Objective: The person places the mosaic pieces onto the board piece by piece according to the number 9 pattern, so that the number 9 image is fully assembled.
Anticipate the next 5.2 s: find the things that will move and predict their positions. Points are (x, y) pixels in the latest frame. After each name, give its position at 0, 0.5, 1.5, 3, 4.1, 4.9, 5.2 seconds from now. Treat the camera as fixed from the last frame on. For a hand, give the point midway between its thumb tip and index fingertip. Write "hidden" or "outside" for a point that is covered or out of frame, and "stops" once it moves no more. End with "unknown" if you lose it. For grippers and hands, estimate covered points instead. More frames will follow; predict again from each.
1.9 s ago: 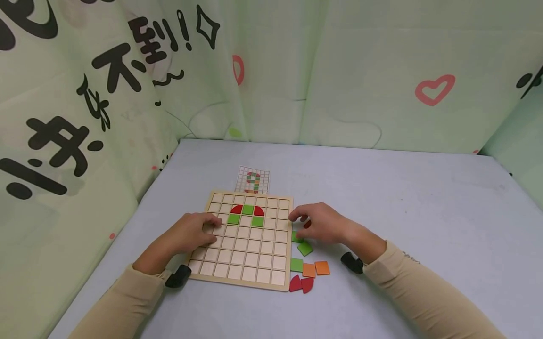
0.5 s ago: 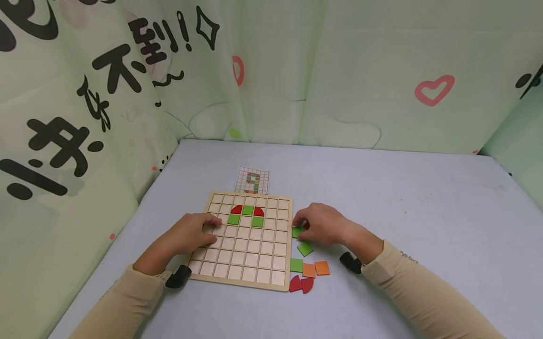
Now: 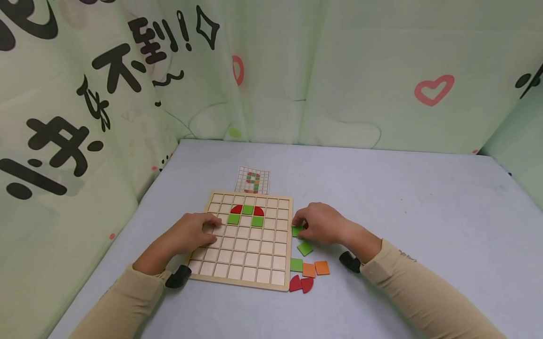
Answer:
green square tile: (298, 231) (297, 230) (286, 221) (259, 228) (256, 230) stops
right hand: (303, 230) (302, 229) (291, 219) (264, 225) (262, 229) stops

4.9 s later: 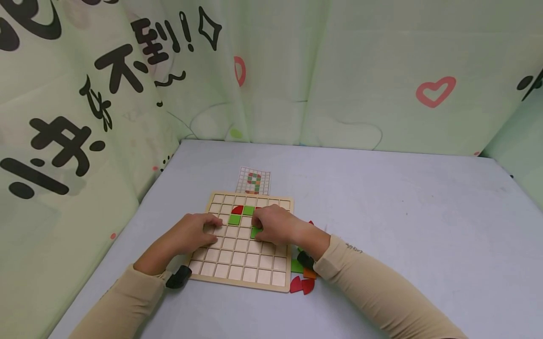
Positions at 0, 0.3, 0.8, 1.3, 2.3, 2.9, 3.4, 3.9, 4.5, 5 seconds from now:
right hand: (262, 231) (261, 231) (262, 234) (264, 234) (291, 226) (303, 231) (307, 237) stops

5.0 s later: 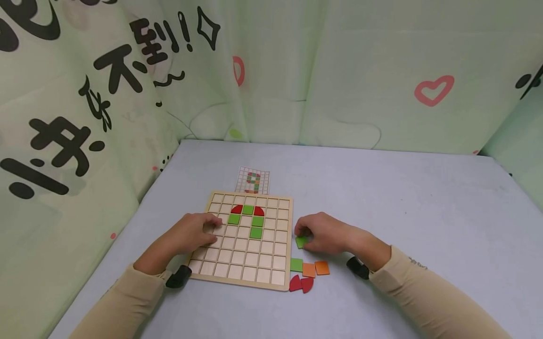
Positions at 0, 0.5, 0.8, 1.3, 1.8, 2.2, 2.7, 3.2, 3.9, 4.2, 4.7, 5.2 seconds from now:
green square tile: (302, 241) (294, 232) (282, 226) (265, 222) (252, 222) (246, 221) (244, 224) (243, 227) stops
right hand: (306, 240) (300, 231) (288, 225) (272, 220) (258, 219) (252, 220) (250, 222) (249, 224) (250, 227) stops

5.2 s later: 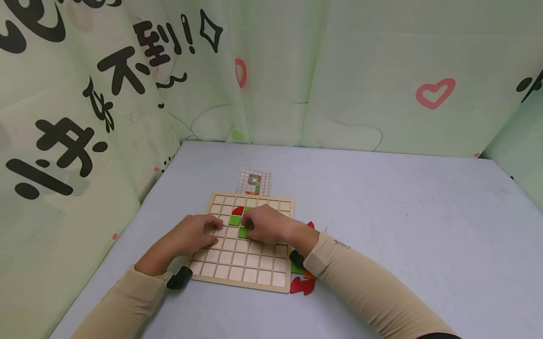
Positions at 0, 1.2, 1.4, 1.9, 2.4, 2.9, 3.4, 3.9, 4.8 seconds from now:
right hand: (252, 230) (274, 222) (284, 219) (304, 220) (310, 222) (315, 223) (315, 224) (312, 226) (309, 228)

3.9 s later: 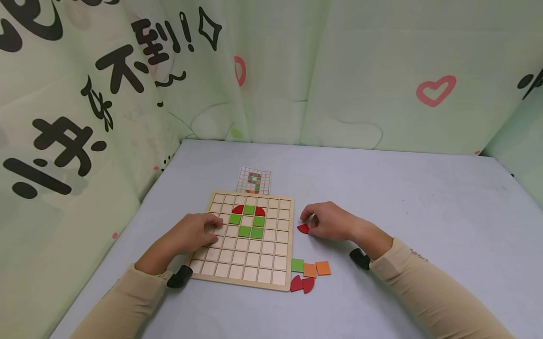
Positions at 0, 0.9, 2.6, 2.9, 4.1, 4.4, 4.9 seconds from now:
red quarter-circle tile: (304, 228) (302, 227) (266, 220) (259, 223) (242, 227) (239, 227) (235, 227)
right hand: (312, 225) (309, 227) (274, 221) (267, 223) (250, 226) (248, 226) (244, 226)

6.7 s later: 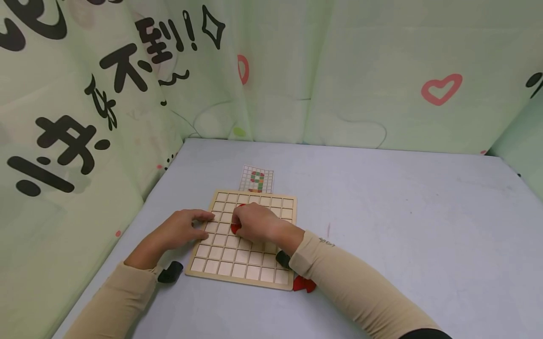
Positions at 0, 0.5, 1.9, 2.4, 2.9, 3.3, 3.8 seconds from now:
right hand: (245, 228) (245, 227) (273, 214) (293, 216) (307, 222) (317, 232) (326, 250)

